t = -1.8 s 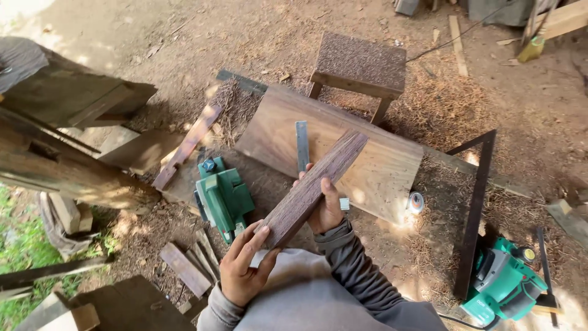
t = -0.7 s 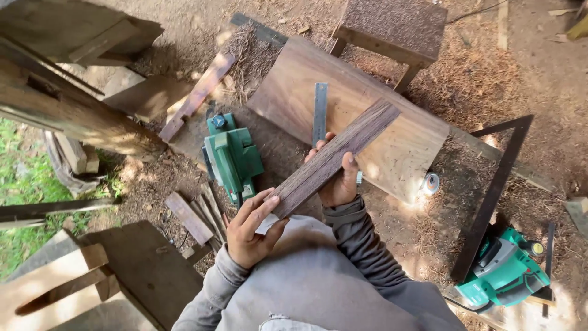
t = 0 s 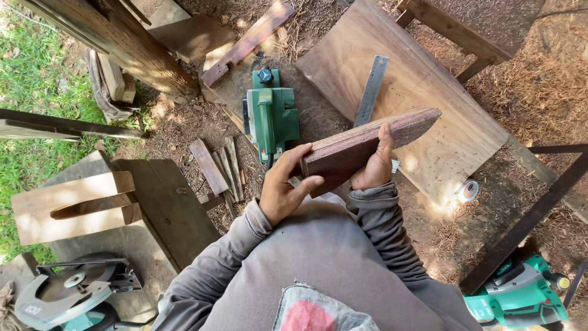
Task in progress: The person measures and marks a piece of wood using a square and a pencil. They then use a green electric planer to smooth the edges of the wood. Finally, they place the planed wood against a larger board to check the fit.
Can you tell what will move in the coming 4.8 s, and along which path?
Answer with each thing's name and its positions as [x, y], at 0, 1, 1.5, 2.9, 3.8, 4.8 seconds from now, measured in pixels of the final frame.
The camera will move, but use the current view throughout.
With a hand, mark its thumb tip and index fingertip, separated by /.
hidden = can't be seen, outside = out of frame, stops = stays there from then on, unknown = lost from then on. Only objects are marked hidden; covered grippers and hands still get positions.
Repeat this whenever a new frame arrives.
stacked dark curved wood pieces: [363, 145] [359, 147] [358, 147] [354, 131] [358, 127] [375, 126]
green electric planer with blue knob: [270, 114] [270, 114] [270, 114] [270, 114] [249, 118] [254, 110]
left hand: [318, 179]/[304, 141] [318, 205]/[306, 146] [316, 201]/[304, 148] [330, 156]/[315, 144] [268, 135]/[255, 121] [270, 124]/[257, 108]
right hand: [391, 128]/[371, 124] [385, 124]/[368, 121] [383, 124]/[367, 121] [354, 129]/[334, 131] [372, 126]/[359, 113] [373, 116]/[360, 114]

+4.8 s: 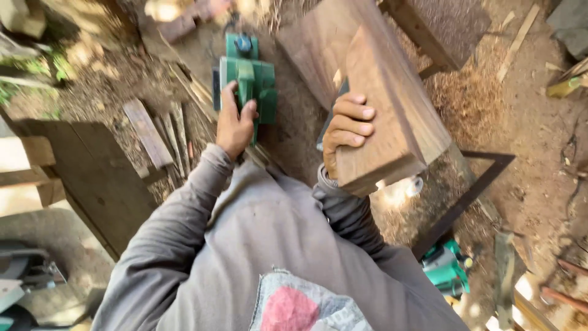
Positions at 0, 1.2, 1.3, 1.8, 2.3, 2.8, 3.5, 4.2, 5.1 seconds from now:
stacked dark curved wood pieces: [379, 120] [280, 36] [273, 34] [257, 33] [259, 36] [257, 19] [260, 35] [277, 29] [258, 38]
green electric planer with blue knob: [245, 87] [261, 70] [268, 70] [259, 34] [252, 20] [250, 3] [259, 17] [247, 90] [270, 32]
left hand: [252, 102]/[237, 80] [173, 107]/[224, 90] [185, 103]/[235, 94] [192, 74]/[234, 71] [184, 49]/[228, 49] [169, 43]/[220, 39] [182, 59]/[229, 53] [179, 152]/[216, 124] [208, 94]/[245, 77]
right hand: [376, 107]/[366, 105] [308, 8]/[271, 2] [297, 8]/[245, 3] [271, 8]/[234, 6] [264, 16]/[225, 16] outside [265, 10]/[228, 16] outside [264, 20]/[234, 24]

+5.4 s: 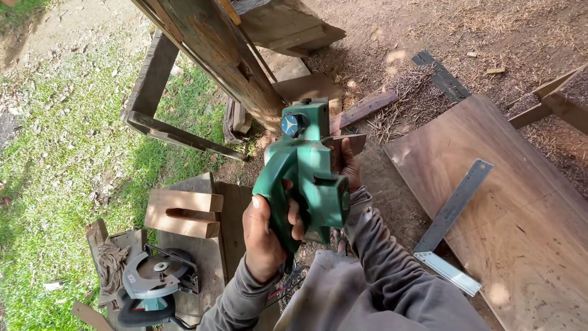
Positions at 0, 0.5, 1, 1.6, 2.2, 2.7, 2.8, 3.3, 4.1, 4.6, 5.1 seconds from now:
stacked dark curved wood pieces: [340, 149] [341, 148] [344, 149] [345, 149] [344, 149] [356, 154] [359, 149] [390, 150] [388, 131] [353, 129] [359, 139]
green electric planer with blue knob: [301, 177] [295, 185] [310, 209] [307, 187] [305, 173] [272, 192] [273, 197] [274, 218] [270, 210] [307, 208] [316, 200]
left hand: [252, 196]/[290, 184] [241, 210]/[280, 194] [264, 231]/[299, 219] [259, 210]/[296, 196] [254, 195]/[293, 182] [221, 222]/[261, 196] [223, 225]/[259, 202] [243, 238]/[271, 226] [247, 243]/[269, 219] [275, 242]/[307, 229] [279, 230]/[313, 217]
right hand: [348, 139]/[321, 136] [366, 130]/[335, 123] [359, 132]/[333, 129] [355, 136]/[332, 135] [354, 139]/[327, 136] [384, 133]/[362, 129] [389, 130]/[370, 133] [376, 134]/[370, 130] [379, 118]/[371, 114] [373, 122]/[347, 117] [372, 131]/[356, 123]

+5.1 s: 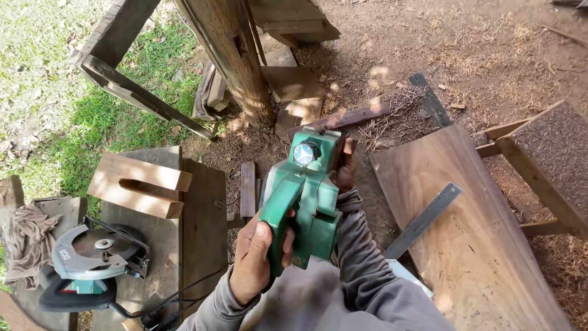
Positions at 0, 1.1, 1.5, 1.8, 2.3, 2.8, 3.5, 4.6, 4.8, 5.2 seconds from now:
stacked dark curved wood pieces: [337, 147] [337, 150] [350, 150] [359, 129] [355, 106] [354, 115] [348, 112] [340, 127] [336, 118] [336, 128]
green electric planer with blue knob: [301, 198] [293, 170] [238, 192] [234, 220] [229, 232] [229, 230] [230, 218] [257, 198] [277, 199] [292, 214]
left hand: [262, 223]/[294, 215] [250, 190]/[283, 182] [192, 217]/[231, 191] [208, 219]/[231, 212] [209, 225]/[228, 222] [213, 221]/[230, 226] [220, 213]/[233, 226] [221, 227]/[250, 220] [239, 231]/[271, 224] [259, 237]/[287, 229]
right hand: [351, 142]/[337, 131] [351, 144]/[323, 132] [368, 140]/[355, 132] [375, 132]/[352, 126] [362, 112]/[337, 114] [351, 106]/[332, 102] [354, 117]/[335, 116] [351, 126]/[334, 111] [351, 126]/[333, 110] [350, 131]/[330, 115]

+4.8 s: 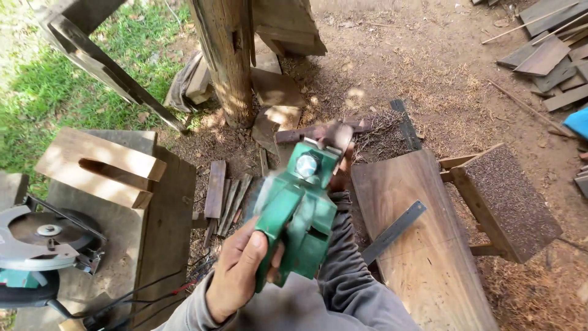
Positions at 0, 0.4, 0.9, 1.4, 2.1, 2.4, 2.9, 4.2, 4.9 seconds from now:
stacked dark curved wood pieces: [338, 141] [338, 151] [341, 165] [341, 170] [342, 178] [342, 181] [415, 231] [361, 323] outside
green electric planer with blue knob: [296, 210] [308, 227] [313, 207] [322, 199] [315, 187] [313, 158] [295, 195] [275, 189] [302, 190]
left hand: [258, 238]/[284, 234] [274, 246]/[296, 241] [277, 226]/[302, 223] [282, 217]/[307, 215] [274, 200]/[302, 197] [264, 174]/[295, 177] [288, 186]/[287, 203] [281, 185]/[279, 178] [328, 330]/[334, 326]
right hand: [352, 150]/[336, 134] [351, 155]/[334, 137] [354, 204]/[337, 189] [363, 235]/[343, 220] [347, 164]/[322, 153] [359, 177]/[334, 165] [397, 227]/[403, 215] [364, 317]/[372, 301] outside/[369, 323]

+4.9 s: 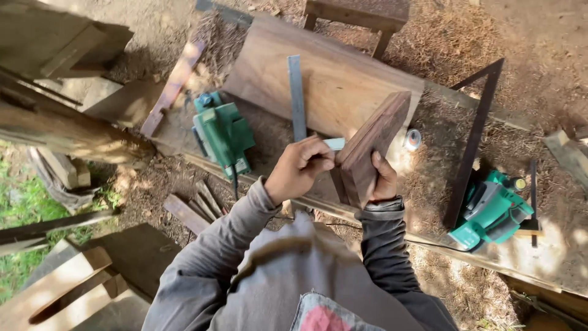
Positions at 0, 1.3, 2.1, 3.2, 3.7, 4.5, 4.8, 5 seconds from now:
stacked dark curved wood pieces: [370, 147] [399, 136] [401, 130] [402, 120] [397, 97] [506, 166] [500, 177] [494, 169]
metal try square: [298, 110] [298, 110] [298, 110] [298, 110] [292, 114] [376, 125] [364, 116] [395, 162]
left hand: [330, 165]/[329, 159] [369, 171]/[368, 163] [369, 169]/[372, 165] [351, 165]/[339, 156] [313, 160]/[308, 139] [360, 153]/[366, 138] [360, 148]/[363, 129] [376, 180]/[391, 170]
right hand: [378, 154]/[363, 139] [399, 154]/[386, 138] [397, 152]/[383, 137] [390, 142]/[396, 124] [390, 118]/[406, 109] [498, 174]/[511, 162] [499, 184]/[514, 168] [491, 175]/[504, 160]

